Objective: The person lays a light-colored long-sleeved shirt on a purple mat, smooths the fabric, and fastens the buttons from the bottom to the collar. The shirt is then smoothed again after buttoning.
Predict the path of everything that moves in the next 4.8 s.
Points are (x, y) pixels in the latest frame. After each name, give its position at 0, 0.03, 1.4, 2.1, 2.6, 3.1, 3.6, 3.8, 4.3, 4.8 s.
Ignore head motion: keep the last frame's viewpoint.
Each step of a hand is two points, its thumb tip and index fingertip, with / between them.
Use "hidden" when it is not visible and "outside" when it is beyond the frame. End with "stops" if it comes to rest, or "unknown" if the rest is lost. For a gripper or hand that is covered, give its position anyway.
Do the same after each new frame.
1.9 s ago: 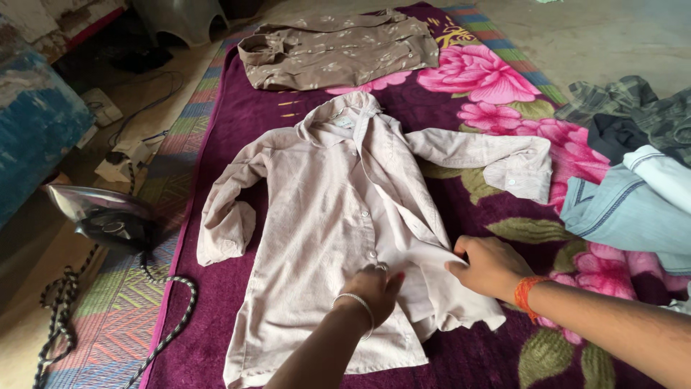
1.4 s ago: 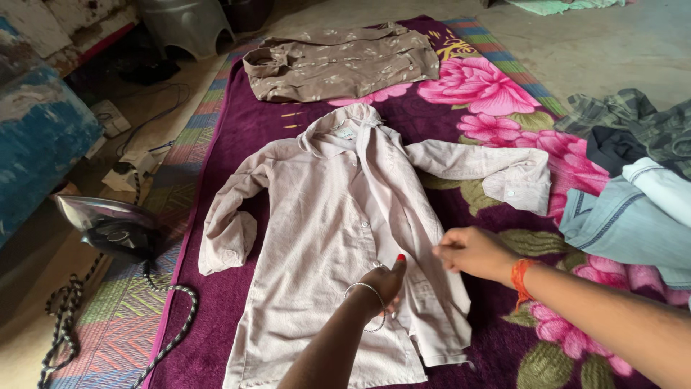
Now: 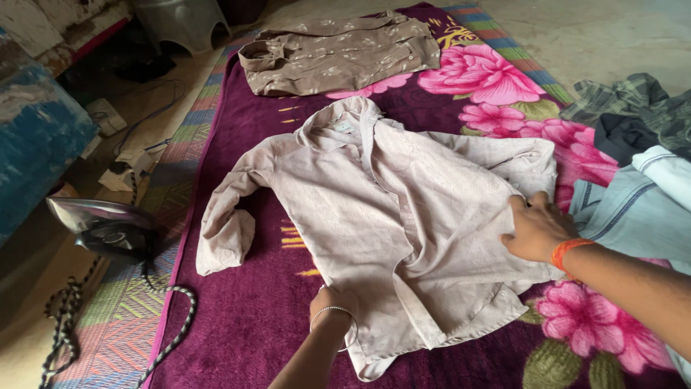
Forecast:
light pink long-sleeved shirt: (402, 225) (401, 225) (361, 242) (366, 244) (369, 243) (373, 250) (375, 243) stops
left hand: (348, 287)/(330, 294) (346, 284)/(334, 292) (277, 328)/(252, 308) (356, 341)/(354, 346) (389, 362)/(390, 348) (416, 350)/(409, 340) outside/(405, 374) (411, 364)/(404, 359) (412, 325)/(407, 318) (411, 315)/(411, 314)
right hand: (502, 241)/(514, 201) (504, 242)/(517, 201) (501, 323)/(507, 306) (468, 283)/(489, 272) (526, 293)/(532, 294) (481, 325)/(485, 313) (459, 313)/(457, 318) (447, 321)/(447, 319) (430, 310)/(429, 308) (428, 308)/(424, 306)

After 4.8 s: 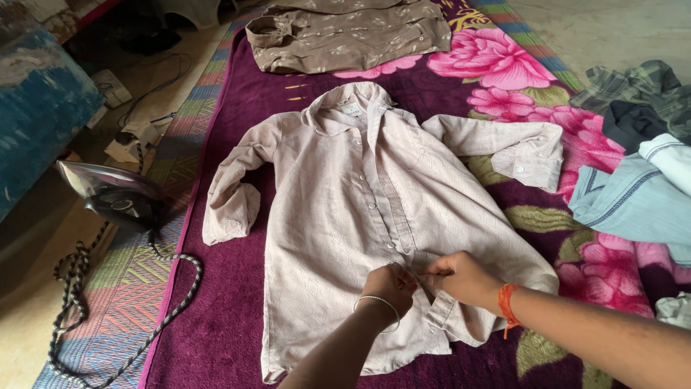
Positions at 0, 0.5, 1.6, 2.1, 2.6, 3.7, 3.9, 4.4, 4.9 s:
left hand: (412, 287)/(413, 287) (415, 276)/(400, 259) (417, 277)/(400, 260) (412, 272)/(399, 247) (412, 285)/(404, 271) (405, 260)/(397, 262) (400, 264)/(406, 261) (407, 274)/(403, 267) (409, 294)/(390, 283)
right hand: (429, 282)/(425, 281) (424, 270)/(415, 252) (428, 279)/(409, 254) (419, 278)/(403, 254) (416, 281)/(409, 259) (420, 268)/(425, 248) (417, 282)/(413, 257) (423, 277)/(416, 266) (431, 261)/(422, 257)

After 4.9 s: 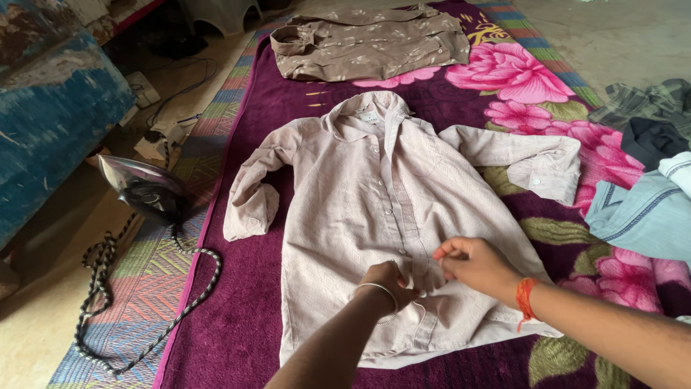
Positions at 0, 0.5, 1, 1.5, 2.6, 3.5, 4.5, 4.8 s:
left hand: (420, 296)/(401, 286) (393, 282)/(392, 280) (389, 255)/(389, 253) (394, 254)/(389, 252) (398, 244)/(396, 239) (399, 238)/(395, 242) (402, 218)/(397, 232) (398, 223)/(396, 232)
right hand: (442, 265)/(433, 261) (415, 274)/(409, 272) (404, 262)/(411, 255) (419, 233)/(416, 233) (413, 232)/(410, 212) (412, 229)/(407, 212) (406, 236)/(403, 209) (406, 236)/(404, 210)

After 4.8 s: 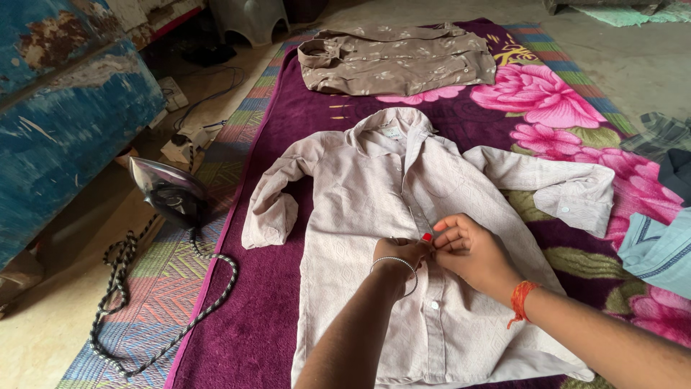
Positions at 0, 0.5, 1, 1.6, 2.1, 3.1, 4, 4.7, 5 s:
left hand: (429, 244)/(426, 253) (430, 242)/(424, 248) (424, 243)/(417, 246) (447, 241)/(432, 247) (441, 240)/(426, 247) (440, 240)/(437, 237) (438, 247)/(429, 248) (431, 250)/(424, 252) (431, 251)/(426, 252)
right hand: (439, 259)/(437, 232) (437, 257)/(435, 231) (432, 256)/(428, 234) (443, 254)/(445, 239) (443, 255)/(441, 241) (453, 245)/(447, 239) (456, 242)/(450, 236) (450, 245)/(443, 230) (449, 249)/(441, 228)

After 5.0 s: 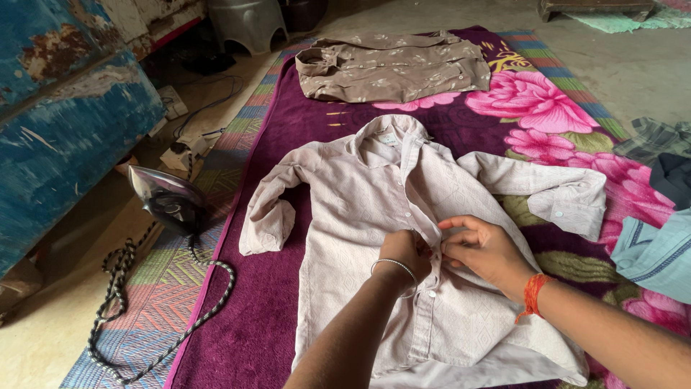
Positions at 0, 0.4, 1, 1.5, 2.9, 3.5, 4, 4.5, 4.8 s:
left hand: (429, 253)/(424, 255) (426, 255)/(425, 255) (431, 242)/(427, 252) (435, 243)/(431, 251) (422, 255)/(410, 254) (427, 241)/(414, 244) (436, 235)/(432, 246) (436, 241)/(423, 245) (432, 279)/(412, 279)
right hand: (446, 251)/(438, 230) (441, 256)/(434, 227) (443, 260)/(443, 229) (441, 263)/(443, 236) (430, 258)/(424, 247) (435, 247)/(434, 244) (447, 242)/(442, 234) (449, 239)/(444, 239) (452, 251)/(449, 254)

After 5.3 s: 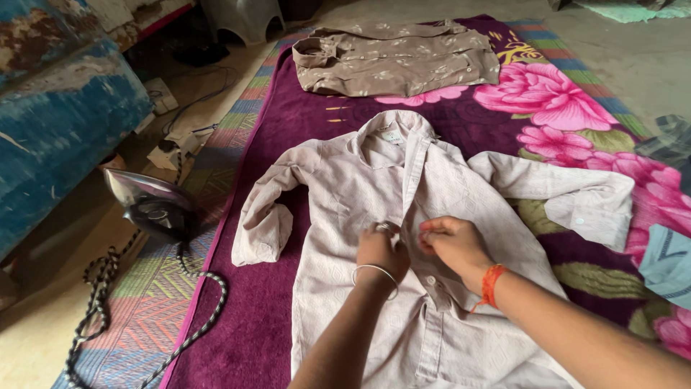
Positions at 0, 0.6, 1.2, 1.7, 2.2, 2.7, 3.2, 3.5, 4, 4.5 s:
left hand: (398, 246)/(399, 239) (394, 255)/(393, 252) (429, 270)/(422, 270) (421, 253)/(419, 251) (427, 239)/(424, 237) (423, 241)/(423, 240) (416, 240)/(414, 237) (418, 237)/(420, 242) (415, 237)/(416, 238) (412, 235)/(412, 235)
right hand: (427, 237)/(421, 231) (421, 252)/(419, 253) (458, 238)/(460, 234) (447, 242)/(448, 235) (437, 237)/(433, 213) (437, 232)/(429, 213) (430, 237)/(427, 219) (433, 242)/(427, 219) (431, 241)/(426, 216) (430, 235)/(424, 218)

